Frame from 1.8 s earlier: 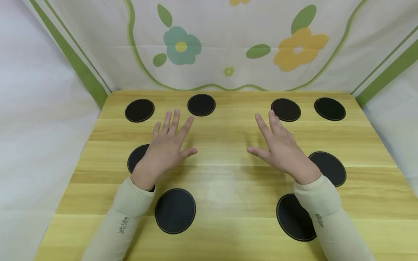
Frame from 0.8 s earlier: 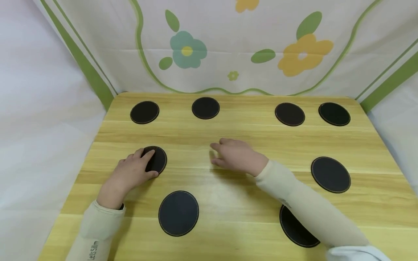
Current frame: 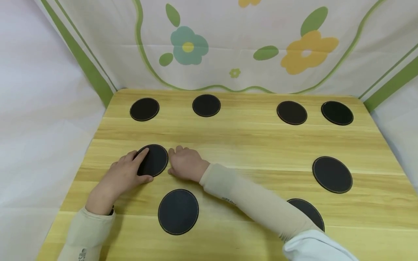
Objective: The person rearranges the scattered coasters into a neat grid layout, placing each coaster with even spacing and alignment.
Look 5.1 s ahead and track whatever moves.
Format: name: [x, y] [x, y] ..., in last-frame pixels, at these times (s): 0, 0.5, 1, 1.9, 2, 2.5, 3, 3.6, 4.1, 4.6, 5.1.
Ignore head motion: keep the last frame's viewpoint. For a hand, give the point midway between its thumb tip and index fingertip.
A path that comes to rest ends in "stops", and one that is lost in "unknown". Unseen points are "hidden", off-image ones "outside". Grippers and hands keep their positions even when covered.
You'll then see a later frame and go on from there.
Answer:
round black coaster: [152, 160] [153, 161] [155, 162] [159, 157] [161, 155] [179, 152] [191, 147] [195, 144] stops
left hand: [148, 164] [148, 163] [152, 164] [154, 159] [155, 158] [173, 152] [182, 147] [187, 147] [186, 145] [173, 165] [160, 194]
right hand: [169, 162] [166, 162] [166, 163] [166, 160] [168, 158] [186, 152] [198, 148] [203, 145] [203, 144] [210, 156] [207, 192]

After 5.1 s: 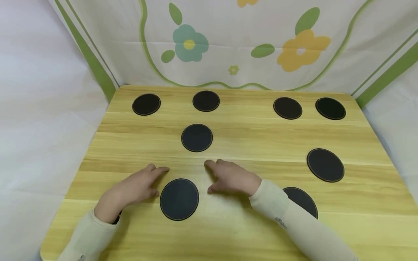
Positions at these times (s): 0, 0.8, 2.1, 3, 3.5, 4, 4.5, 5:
round black coaster: [180, 199] [180, 199] [184, 182] [211, 166] [224, 154] [233, 141] [232, 137] [230, 136]
left hand: [162, 183] [166, 201] [174, 176] [199, 160] [213, 148] [223, 135] [223, 133] [219, 133]
right hand: [207, 181] [198, 202] [192, 172] [223, 157] [237, 146] [246, 133] [244, 130] [240, 129]

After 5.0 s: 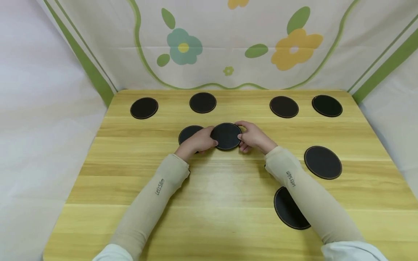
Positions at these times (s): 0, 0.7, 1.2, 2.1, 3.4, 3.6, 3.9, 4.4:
round black coaster: [295, 207] [295, 207] [295, 207] [295, 207] [282, 182] [279, 175] [278, 168] [276, 158]
left hand: [216, 134] [216, 134] [219, 134] [270, 192] [269, 179] [264, 167] [263, 162] [266, 151]
right hand: [237, 129] [236, 133] [247, 135] [302, 183] [297, 177] [294, 170] [292, 163] [290, 154]

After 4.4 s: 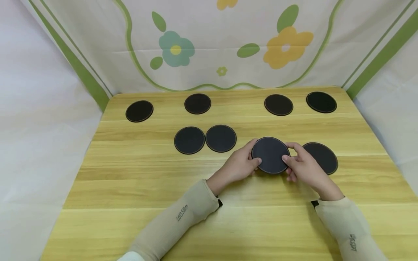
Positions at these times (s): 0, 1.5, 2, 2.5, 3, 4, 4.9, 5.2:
round black coaster: [270, 155] [256, 138] stops
left hand: [260, 149] [247, 133] [245, 134] [245, 134] [245, 134] [257, 139] [276, 143] [300, 157]
right hand: [284, 151] [268, 133] [268, 131] [265, 132] [266, 133] [312, 134] [342, 151] [340, 155]

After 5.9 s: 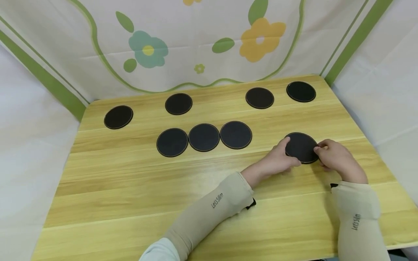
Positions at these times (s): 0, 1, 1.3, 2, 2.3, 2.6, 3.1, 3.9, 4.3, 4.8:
round black coaster: [301, 148] [283, 129] [277, 124] [272, 126] [270, 127] [271, 127] [268, 130] stops
left hand: [298, 149] [274, 131] [267, 128] [261, 127] [259, 128] [262, 131] [267, 136] [266, 135] [270, 135] [212, 125]

